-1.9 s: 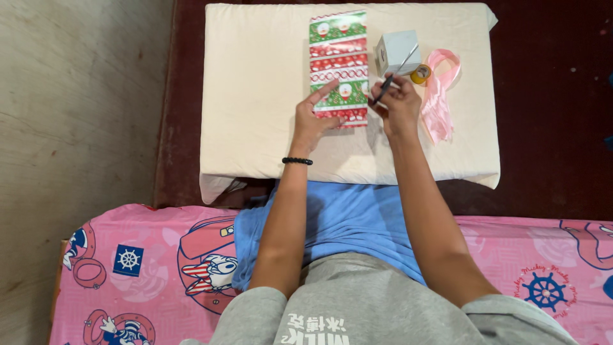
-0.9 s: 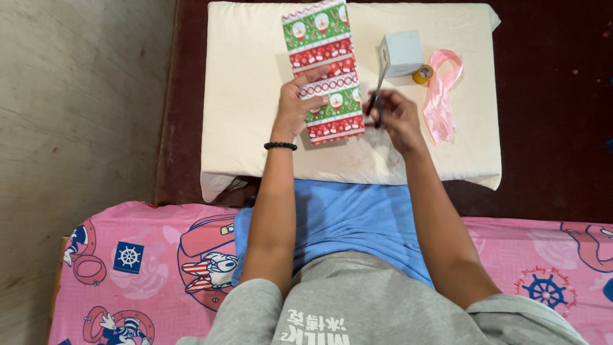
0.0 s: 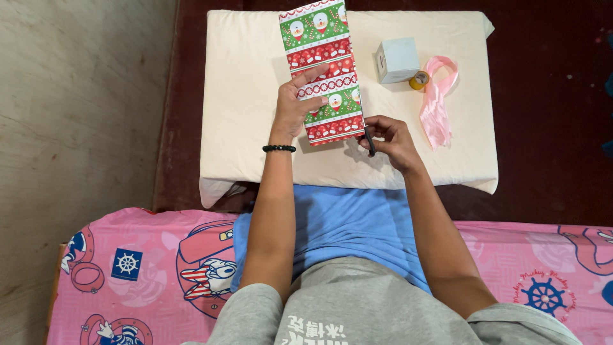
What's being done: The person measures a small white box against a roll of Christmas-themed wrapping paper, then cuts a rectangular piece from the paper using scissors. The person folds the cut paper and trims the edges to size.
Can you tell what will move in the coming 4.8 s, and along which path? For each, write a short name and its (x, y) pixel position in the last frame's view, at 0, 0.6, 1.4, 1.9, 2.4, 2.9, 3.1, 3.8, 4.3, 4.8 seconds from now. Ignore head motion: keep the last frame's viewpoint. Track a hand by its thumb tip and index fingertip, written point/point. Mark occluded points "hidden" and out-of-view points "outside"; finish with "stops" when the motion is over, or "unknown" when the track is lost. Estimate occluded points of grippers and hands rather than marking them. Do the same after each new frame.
folded Christmas wrapping paper: (323, 73) (324, 74) (327, 76) (328, 74) (328, 73) (331, 73) (331, 73) (334, 80) stops
left hand: (327, 102)/(325, 67) (329, 104)/(327, 68) (332, 106)/(333, 70) (333, 104)/(333, 69) (333, 104)/(335, 69) (335, 104)/(337, 69) (335, 104)/(337, 69) (337, 111)/(341, 76) stops
right hand: (363, 146)/(361, 126) (364, 149)/(360, 128) (364, 141)/(364, 122) (366, 139)/(365, 123) (366, 136)/(365, 121) (368, 130)/(366, 117) stops

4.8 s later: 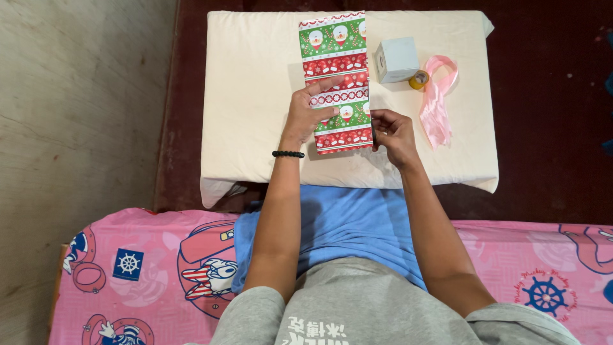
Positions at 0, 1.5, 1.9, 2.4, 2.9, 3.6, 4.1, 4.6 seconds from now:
folded Christmas wrapping paper: (336, 84) (343, 94) (343, 93) (344, 93) (344, 94) (338, 93) (339, 105) (331, 112)
black-handled scissors: (372, 123) (375, 111) (375, 111) (376, 112) (376, 112) (390, 95) (379, 92) (376, 100)
left hand: (339, 113)/(342, 79) (341, 122)/(345, 82) (342, 121)/(344, 78) (343, 121)/(344, 80) (344, 122)/(345, 79) (339, 120)/(339, 79) (337, 116)/(337, 84) (329, 101)/(328, 81)
right hand: (369, 130)/(367, 116) (373, 121)/(372, 109) (373, 124)/(372, 110) (372, 124)/(372, 111) (373, 123)/(373, 111) (377, 111)/(385, 94) (367, 112)/(378, 90) (367, 118)/(370, 101)

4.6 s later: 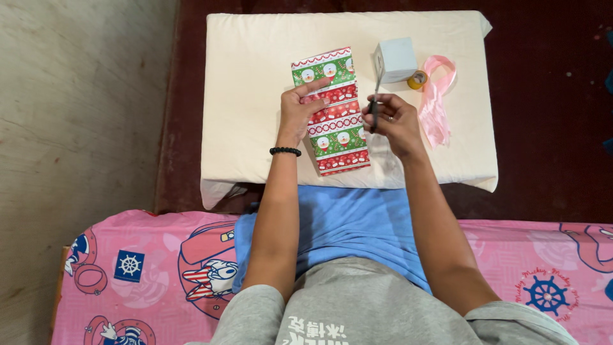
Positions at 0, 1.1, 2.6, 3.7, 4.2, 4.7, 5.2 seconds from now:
folded Christmas wrapping paper: (331, 112) (332, 115) (340, 118) (345, 121) stops
black-handled scissors: (375, 100) (363, 122) (369, 119) (371, 112) stops
left hand: (329, 102)/(328, 81) (329, 105)/(327, 83) (336, 108)/(333, 88) (341, 112)/(339, 92) stops
right hand: (368, 119)/(370, 101) (367, 140)/(361, 124) (372, 132)/(367, 114) (372, 127)/(368, 111) (370, 125)/(369, 112) stops

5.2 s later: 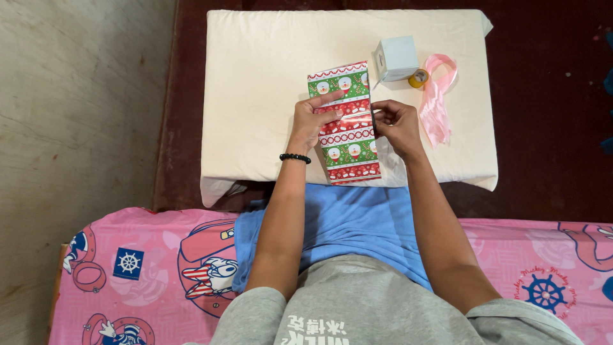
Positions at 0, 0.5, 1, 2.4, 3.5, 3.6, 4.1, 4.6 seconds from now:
folded Christmas wrapping paper: (345, 123) (345, 125) (345, 126) (342, 128) (332, 99) (330, 94) (322, 91) (342, 88)
left hand: (342, 114)/(341, 93) (343, 116)/(342, 92) (343, 118)/(342, 94) (340, 120)/(339, 96) (325, 92)/(317, 69) (321, 88)/(311, 64) (311, 85)/(297, 61) (326, 90)/(324, 79)
right hand: (369, 120)/(369, 108) (371, 120)/(371, 104) (371, 120)/(371, 105) (370, 116)/(374, 105) (363, 124)/(361, 105) (363, 119)/(364, 109) (387, 90)/(395, 70) (369, 88)/(367, 80)

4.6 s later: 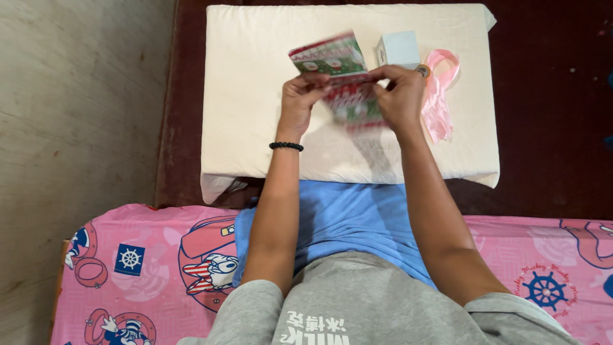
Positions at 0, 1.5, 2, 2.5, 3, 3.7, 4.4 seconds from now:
folded Christmas wrapping paper: (343, 84) (319, 62) (312, 58) (322, 59) (327, 63) (320, 64) (322, 62)
left hand: (327, 87)/(324, 76) (328, 105)/(322, 69) (326, 103)/(317, 67) (334, 103)/(327, 66) (334, 110)/(334, 74) (331, 109)/(327, 74) (329, 103)/(318, 64)
right hand: (370, 84)/(368, 76) (358, 100)/(357, 81) (358, 101)/(364, 85) (364, 91)/(366, 94) (363, 78)/(368, 81) (359, 102)/(364, 85) (371, 92)/(367, 86)

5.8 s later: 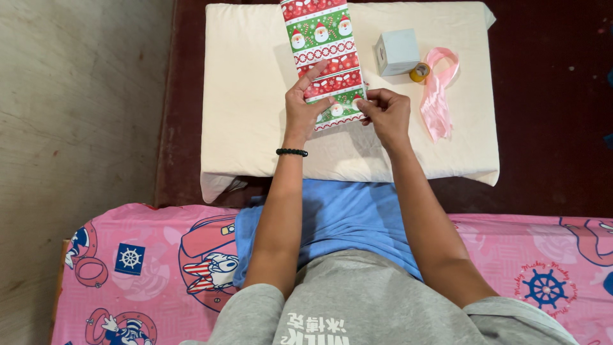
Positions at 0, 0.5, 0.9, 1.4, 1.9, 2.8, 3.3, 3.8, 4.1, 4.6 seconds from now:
folded Christmas wrapping paper: (325, 60) (313, 57) (307, 57) (308, 55) (306, 57) (312, 50) stops
black-handled scissors: hidden (385, 109) (386, 108) (389, 112) (399, 101) (360, 120) stops
left hand: (334, 100)/(324, 63) (323, 97)/(313, 59) (320, 95)/(307, 57) (320, 93)/(306, 56) (325, 96)/(303, 54) (325, 101)/(310, 49) stops
right hand: (360, 101)/(361, 98) (396, 118)/(394, 110) (397, 123)/(398, 106) (404, 121)/(400, 109) (399, 119)/(403, 107) (362, 137)/(357, 119) (359, 138)/(356, 121) (359, 138)/(356, 122) stops

